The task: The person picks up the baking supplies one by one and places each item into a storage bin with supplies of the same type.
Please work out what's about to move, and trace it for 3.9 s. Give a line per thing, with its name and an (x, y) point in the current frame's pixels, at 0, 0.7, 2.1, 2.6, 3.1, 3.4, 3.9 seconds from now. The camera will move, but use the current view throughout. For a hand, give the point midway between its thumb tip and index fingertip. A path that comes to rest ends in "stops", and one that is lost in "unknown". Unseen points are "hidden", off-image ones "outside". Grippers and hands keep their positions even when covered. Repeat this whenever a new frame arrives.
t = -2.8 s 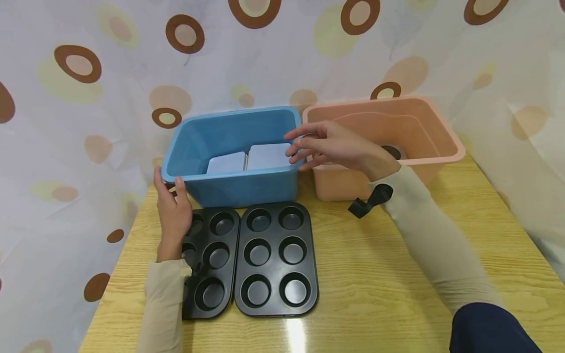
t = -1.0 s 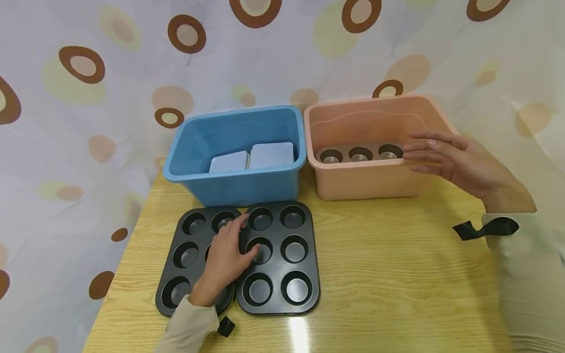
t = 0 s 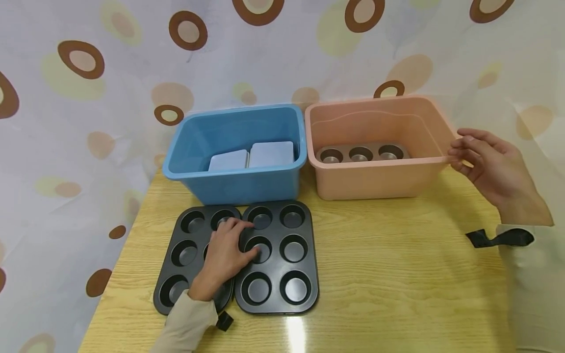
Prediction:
left hand: (264, 234) (262, 232) (267, 230) (267, 230) (266, 230) (274, 231) (294, 233)

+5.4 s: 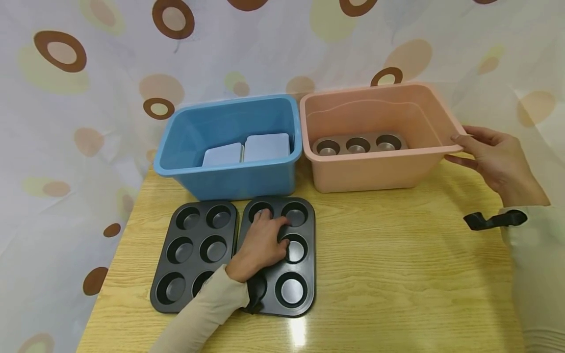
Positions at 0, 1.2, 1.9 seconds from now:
black six-cup muffin tray: (275, 250) (285, 249) (302, 219)
left hand: (296, 229) (307, 225) (324, 206)

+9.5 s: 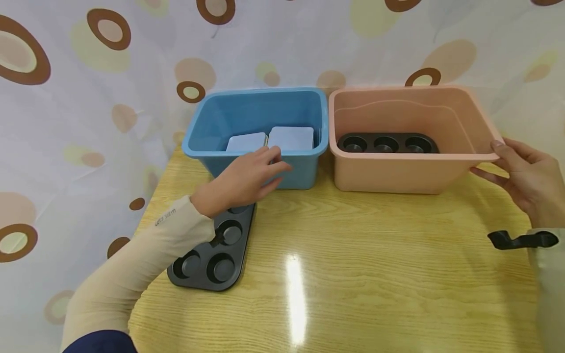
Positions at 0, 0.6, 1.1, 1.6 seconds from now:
left hand: (292, 176) (270, 191) (255, 201) (236, 206)

